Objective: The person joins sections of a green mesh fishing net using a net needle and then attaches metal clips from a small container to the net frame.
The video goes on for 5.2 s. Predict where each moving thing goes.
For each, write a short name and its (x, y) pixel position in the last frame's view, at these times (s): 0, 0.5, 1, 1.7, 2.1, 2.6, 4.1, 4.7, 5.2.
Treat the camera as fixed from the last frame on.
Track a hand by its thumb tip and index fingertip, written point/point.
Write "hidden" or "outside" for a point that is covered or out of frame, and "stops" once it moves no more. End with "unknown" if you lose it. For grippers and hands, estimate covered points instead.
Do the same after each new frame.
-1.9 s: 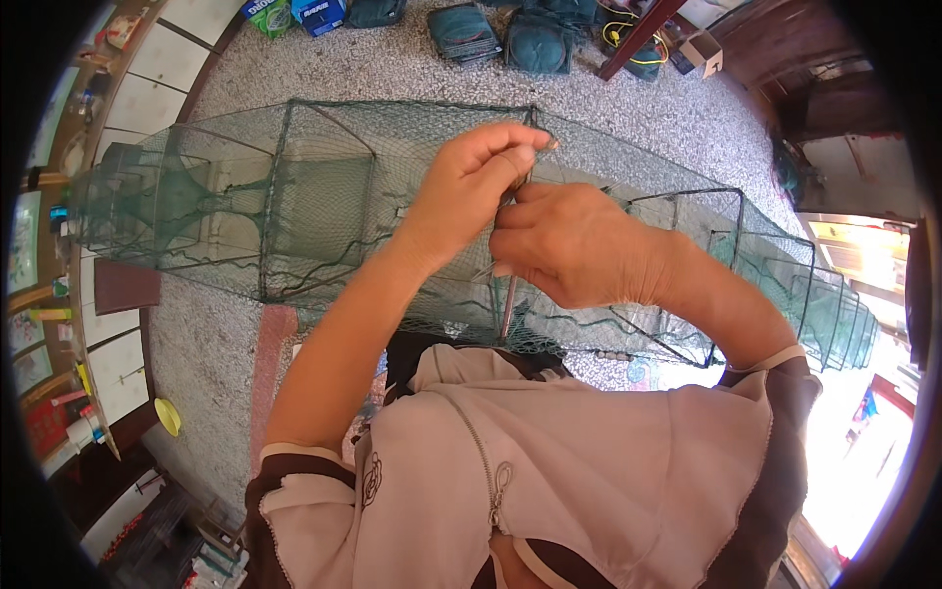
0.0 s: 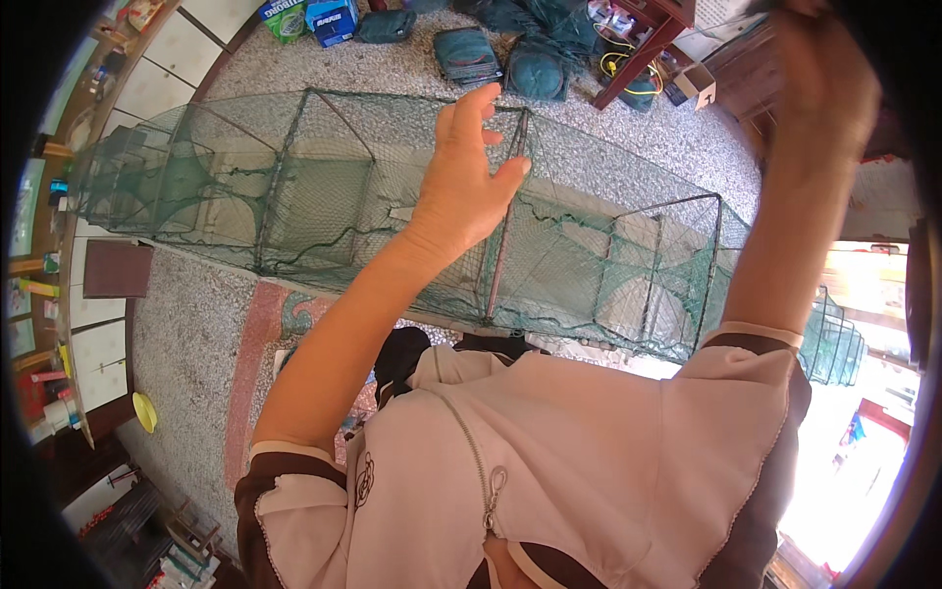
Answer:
net needle wound with dark green twine: hidden hidden (606, 128) (526, 117) (621, 108) (843, 144) (522, 133) (612, 115) (781, 110)
left hand: (521, 162)/(503, 95) (523, 169)/(535, 116) (519, 169)/(506, 130) (524, 165)/(501, 133) (533, 161)/(504, 114) (526, 166)/(509, 105) (531, 176)/(505, 146) (529, 177)/(491, 135) (527, 180)/(540, 132)

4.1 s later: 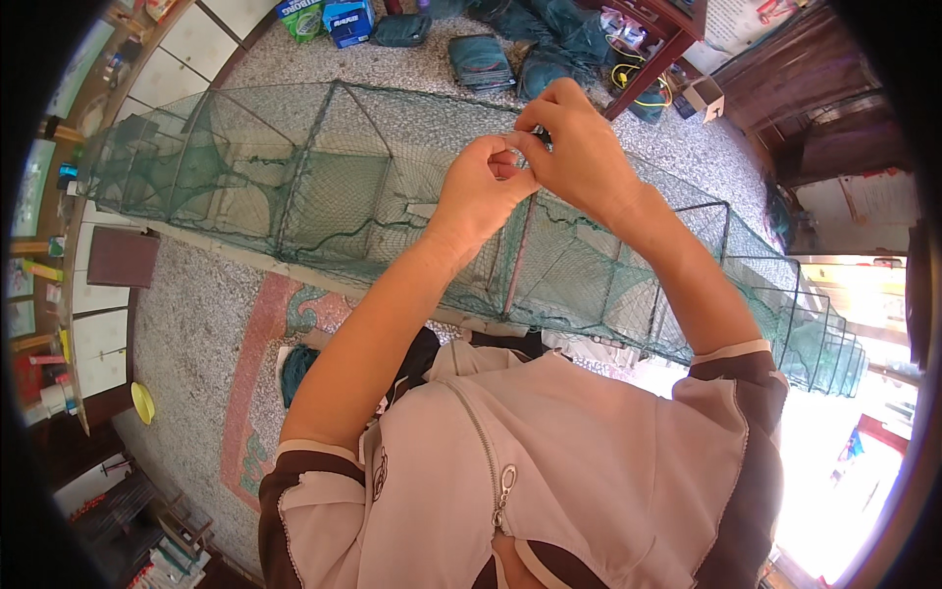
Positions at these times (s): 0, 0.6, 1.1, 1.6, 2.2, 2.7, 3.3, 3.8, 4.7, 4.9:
net needle wound with dark green twine: (542, 135) (631, 118) (781, 112) (629, 142) (598, 150) (627, 117) (691, 42) (651, 140) (535, 158) hidden
left hand: (548, 177)/(524, 148) (546, 177)/(511, 137) (546, 180)/(560, 134) (539, 180)/(532, 155) (543, 188)/(522, 155) (541, 188)/(524, 165) (554, 183)/(554, 122) (536, 193)/(529, 175) (535, 201)/(517, 171) (533, 203)/(521, 174)
right hand: (523, 135)/(530, 124) outside unknown

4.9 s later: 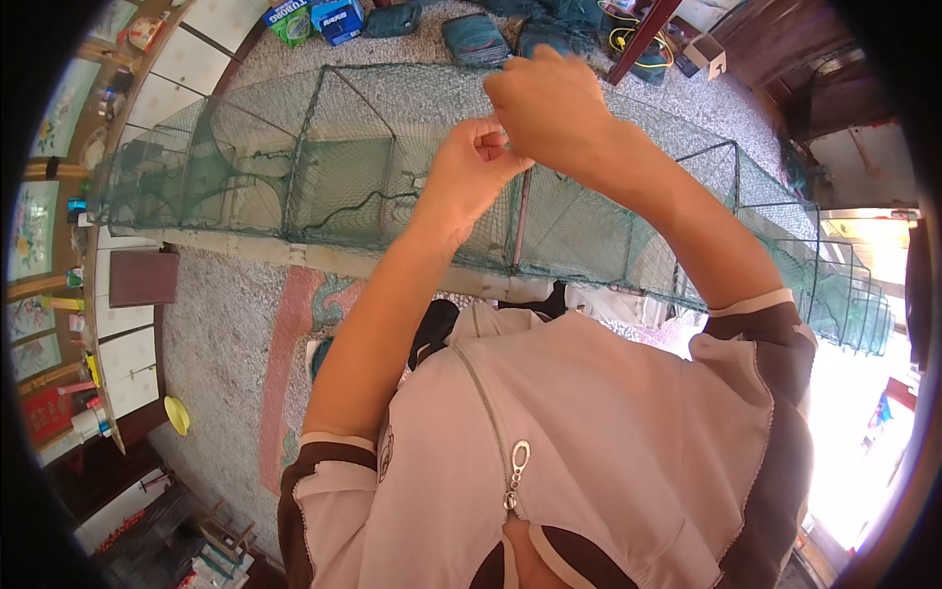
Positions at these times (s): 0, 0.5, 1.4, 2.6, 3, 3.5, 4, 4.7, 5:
net needle wound with dark green twine: hidden hidden (632, 125) (567, 113) (536, 118) hidden hidden (715, 132) (589, 175)
left hand: (537, 157)/(523, 131) (544, 139)/(519, 84) (538, 165)/(523, 143) (542, 164)/(517, 138) (542, 165)/(516, 139) (545, 164)/(521, 129) (543, 161)/(504, 128) (518, 176)/(521, 175) (503, 215)/(503, 188)
right hand: (506, 108)/(510, 101) (353, 55)/(359, 47) (607, 114)/(608, 115) (555, 117)/(554, 104) (521, 122)/(522, 113) (456, 107)/(465, 100) outside (702, 118)/(698, 121) (575, 175)/(581, 164)

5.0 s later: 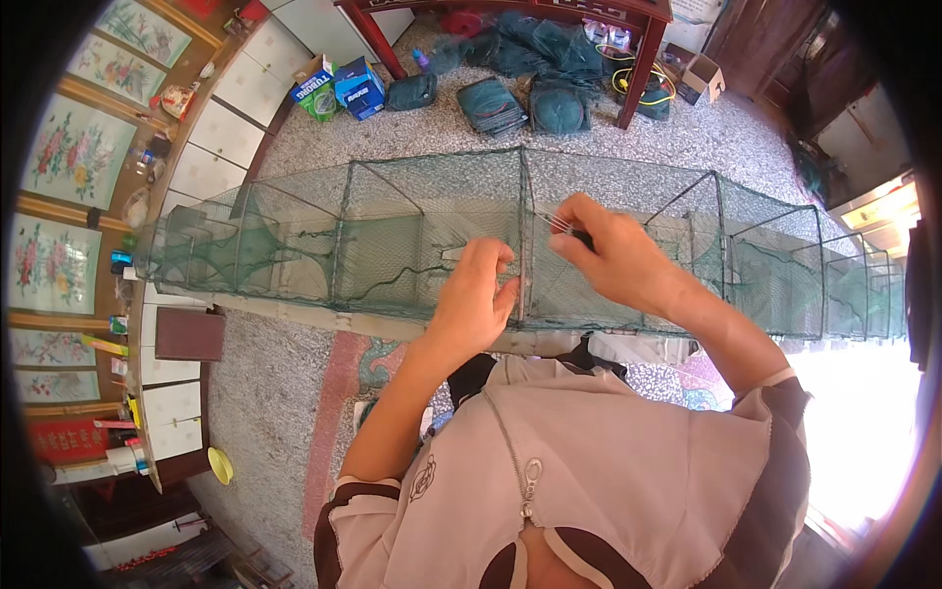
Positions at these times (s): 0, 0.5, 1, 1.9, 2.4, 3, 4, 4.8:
net needle wound with dark green twine: (577, 234) (538, 236) (532, 231) (615, 174) (569, 211) (519, 209) (748, 107) (787, 192)
left hand: (512, 279)/(508, 256) (515, 280)/(510, 265) (499, 269)/(498, 264) (524, 276)/(510, 245) (528, 278)/(506, 214) (528, 271)/(508, 217) (540, 271)/(518, 202) (532, 276)/(538, 239)
right hand: (564, 237)/(570, 226) (521, 246)/(534, 229) (518, 243)/(530, 224) (588, 162)/(578, 153) (571, 204)/(565, 198) (513, 215)/(510, 204) unknown

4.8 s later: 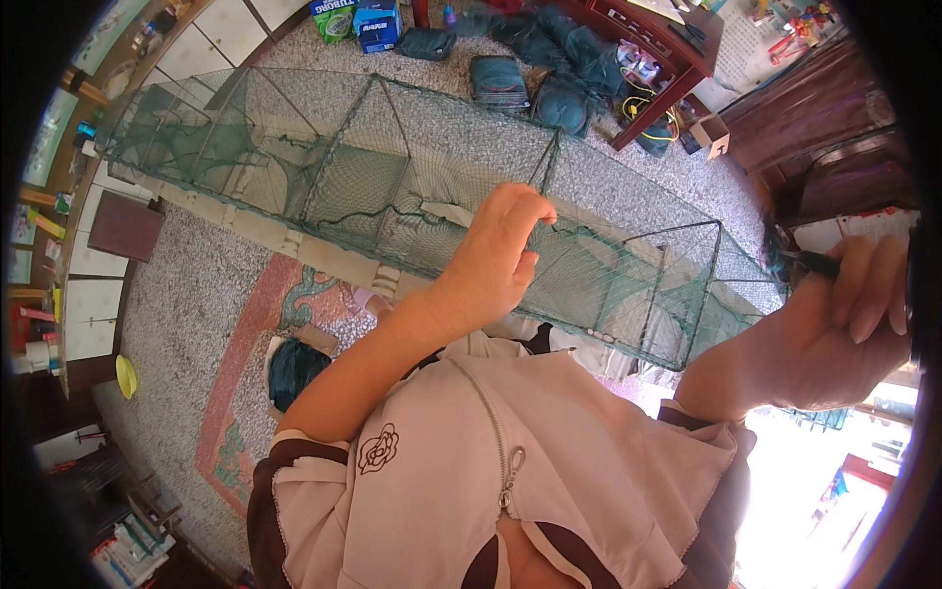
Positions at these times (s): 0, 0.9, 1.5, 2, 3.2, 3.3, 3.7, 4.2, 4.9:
net needle wound with dark green twine: (821, 265) (604, 214) (546, 197) hidden (772, 388) (762, 386) (761, 228) (600, 243) (537, 206)
left hand: (527, 253)/(553, 219) (529, 256)/(520, 193) (538, 262)/(512, 199) (542, 250)/(523, 191) (529, 256)/(557, 227) (529, 257)/(550, 234) (531, 265)/(539, 252) (522, 270)/(521, 244) (528, 266)/(509, 222)

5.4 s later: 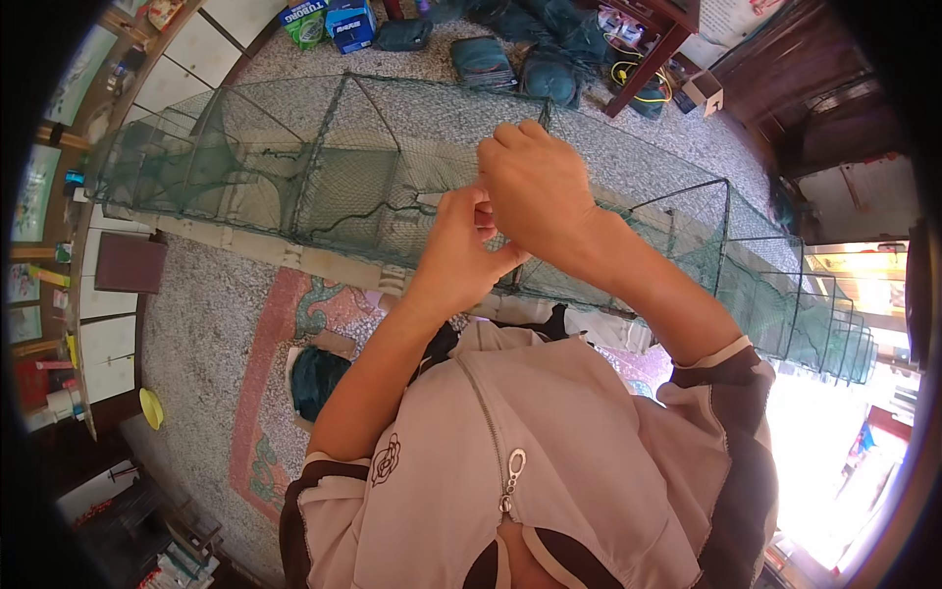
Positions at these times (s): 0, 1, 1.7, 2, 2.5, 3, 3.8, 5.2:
net needle wound with dark green twine: (583, 169) (766, 132) (782, 289) (799, 173) (613, 223) (588, 229) hidden (663, 117)
left hand: (532, 245)/(502, 199) (534, 250)/(514, 192) (526, 253)/(549, 209) (525, 251)/(533, 237) (520, 258)/(517, 239) (524, 255)/(510, 215) (521, 254)/(492, 222) (523, 250)/(503, 186)

